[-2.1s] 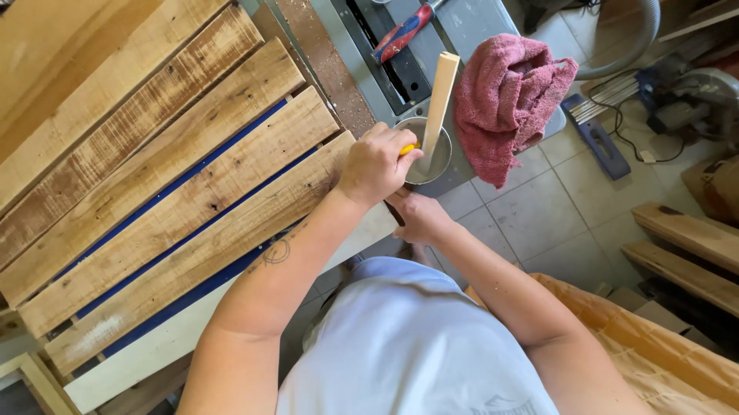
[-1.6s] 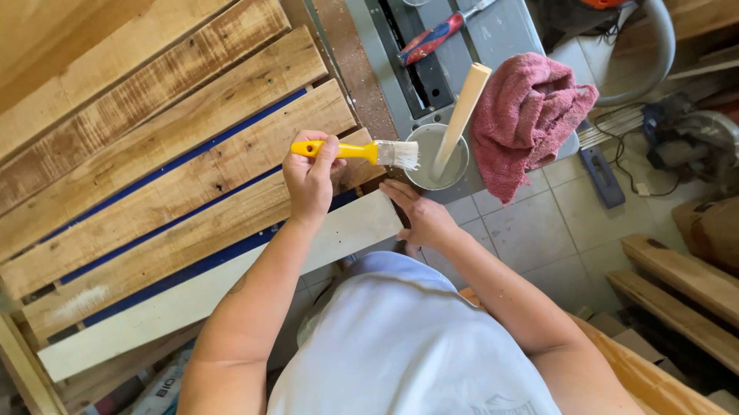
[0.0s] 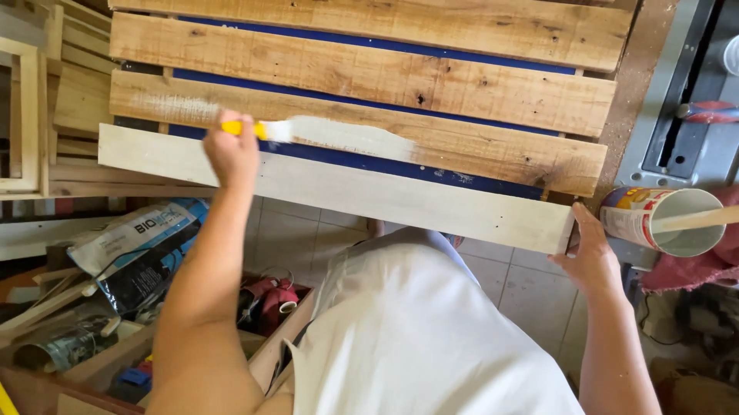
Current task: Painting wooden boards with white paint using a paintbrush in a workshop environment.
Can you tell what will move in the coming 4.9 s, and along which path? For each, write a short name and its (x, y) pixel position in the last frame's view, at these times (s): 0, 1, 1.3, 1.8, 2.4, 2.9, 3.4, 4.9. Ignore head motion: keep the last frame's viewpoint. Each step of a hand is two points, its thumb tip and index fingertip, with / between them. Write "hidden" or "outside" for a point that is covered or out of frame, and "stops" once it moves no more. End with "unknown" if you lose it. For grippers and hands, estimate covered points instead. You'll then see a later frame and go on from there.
yellow-handled paintbrush: (257, 130) (417, 137) (283, 100) (379, 117) (357, 148) (382, 170) (280, 126) (698, 215)
left hand: (245, 113)/(246, 122) (431, 132)/(426, 140) (275, 80)/(275, 92) (379, 105)/(381, 107) (349, 138)/(350, 143) (389, 171)/(388, 175) (275, 127)/(279, 126) (715, 220)/(704, 213)
right hand: (552, 261)/(577, 206) (554, 262)/(580, 206) (554, 260)/(579, 206) (554, 261)/(579, 206) (554, 262)/(580, 208) (556, 260)/(580, 206) (554, 263)/(581, 208) (546, 249)/(565, 233)

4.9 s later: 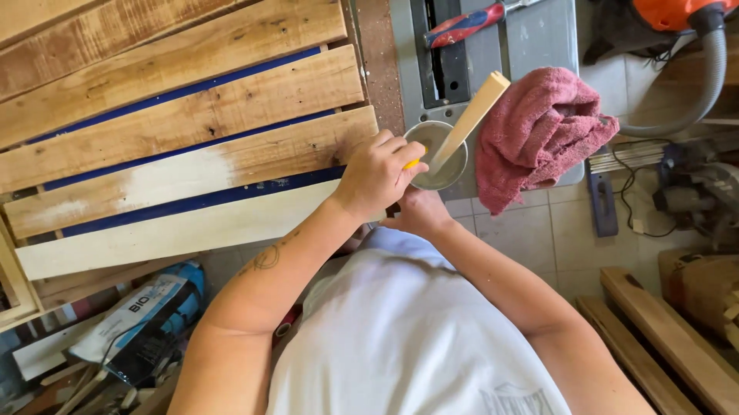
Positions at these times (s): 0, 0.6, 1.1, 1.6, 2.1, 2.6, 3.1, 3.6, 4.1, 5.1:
yellow-handled paintbrush: (412, 163) (352, 158) (278, 167) (295, 181) (179, 203) (201, 177) (286, 140) (280, 145) (168, 164) (284, 137)
left hand: (426, 161)/(419, 158) (332, 145)/(336, 152) (252, 162)/(257, 168) (301, 174)/(298, 184) (174, 197)/(170, 201) (191, 172)/(188, 174) (278, 130)/(283, 132) (286, 135)/(285, 138) (159, 156)/(155, 163) (279, 123)/(275, 129)
right hand: (383, 222)/(394, 201) (385, 228)/(375, 178) stops

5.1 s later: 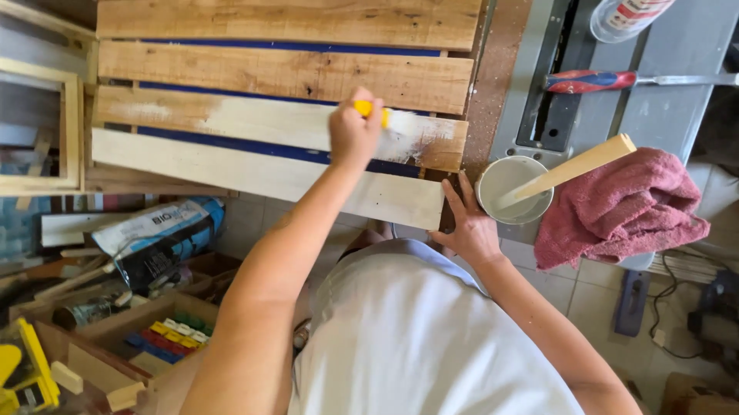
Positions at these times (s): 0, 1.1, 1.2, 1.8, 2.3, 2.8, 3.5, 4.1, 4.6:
yellow-handled paintbrush: (380, 115) (349, 145) (313, 144) (273, 134) (273, 103) (353, 102) (394, 128) (499, 180) (455, 156)
left hand: (381, 100)/(375, 105) (345, 137)/(339, 142) (314, 137)/(311, 145) (269, 127)/(265, 131) (269, 103)/(270, 98) (350, 99)/(357, 99) (385, 118)/(379, 117) (512, 178)/(510, 177) (443, 141)/(440, 149)
right hand: (433, 233)/(443, 182) (432, 235)/(442, 180) (431, 233)/(442, 180) (433, 233)/(444, 181) (434, 234)/(447, 182) (436, 232)/(447, 181) (432, 232)/(442, 180) (426, 230)/(446, 215) (432, 234)/(443, 182)

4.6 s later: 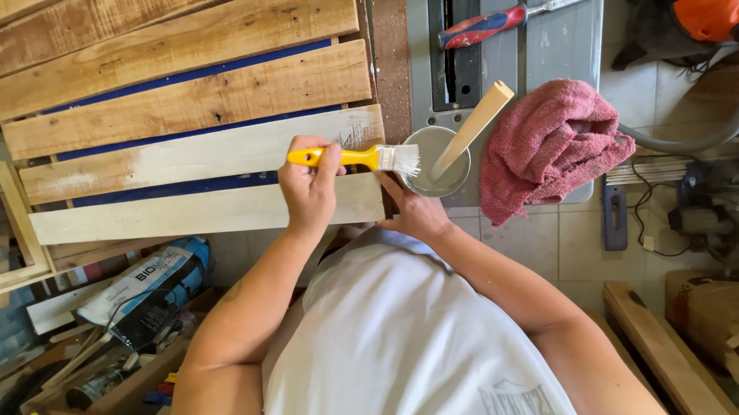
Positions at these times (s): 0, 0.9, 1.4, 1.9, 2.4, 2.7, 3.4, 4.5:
yellow-handled paintbrush: (353, 157) (333, 158) (317, 146) (330, 118) (316, 115) (330, 135) (317, 164) (376, 114)
left hand: (335, 145)/(336, 153) (323, 152)/(321, 158) (300, 133)/(299, 141) (318, 105)/(317, 116) (300, 98)/(301, 111) (320, 122)/(317, 131) (308, 154)/(304, 162) (380, 118)/(370, 118)

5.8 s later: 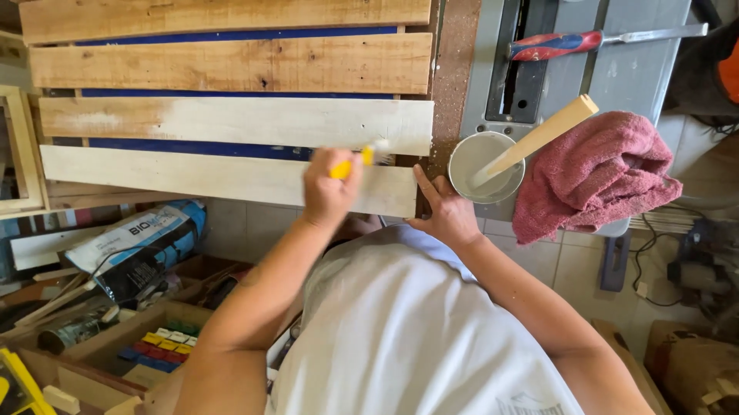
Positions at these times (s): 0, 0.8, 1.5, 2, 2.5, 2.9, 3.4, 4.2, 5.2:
yellow-handled paintbrush: (359, 160) (308, 104) (230, 125) (279, 146) (240, 143) (352, 170) (477, 159) (330, 156) (144, 156)
left hand: (356, 156)/(353, 163) (309, 92)/(309, 99) (224, 119)/(219, 121) (271, 140)/(266, 139) (251, 140)/(248, 145) (347, 163)/(343, 162) (485, 160)/(479, 158) (297, 146)/(301, 151) (146, 159)/(152, 157)
right hand: (412, 223)/(413, 169) (412, 224)/(415, 170) (415, 225)/(418, 170) (415, 223)/(419, 169) (411, 223)/(420, 168) (399, 225)/(416, 185) (409, 220)/(426, 205) (411, 228)/(420, 169) (407, 226)/(438, 163)

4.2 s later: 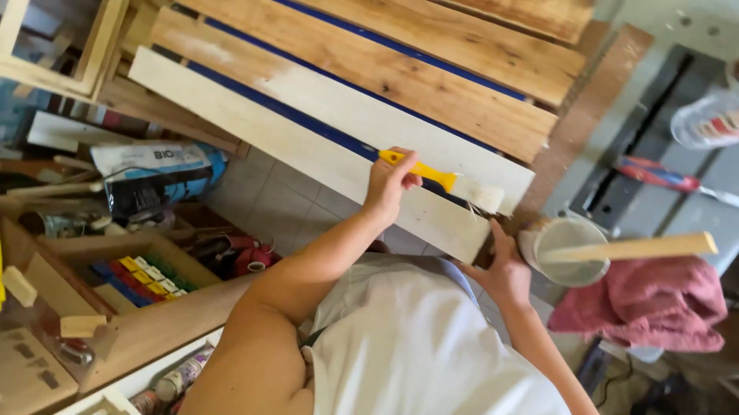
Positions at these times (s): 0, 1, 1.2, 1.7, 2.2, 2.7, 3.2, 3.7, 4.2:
yellow-handled paintbrush: (439, 176) (252, 98) (233, 86) (257, 72) (260, 62) (210, 27) (227, 30) (248, 40) (281, 51)
left hand: (416, 155)/(415, 161) (253, 102)/(258, 103) (225, 81)/(228, 82) (255, 63)/(260, 74) (265, 51)/(266, 62) (208, 18)/(209, 27) (228, 13)/(220, 21) (238, 17)/(240, 22) (268, 31)/(273, 31)
right hand: (459, 269)/(493, 221) (458, 265)/(512, 223) (459, 265)/(515, 224) (454, 265)/(512, 218) (457, 266)/(516, 221) stops

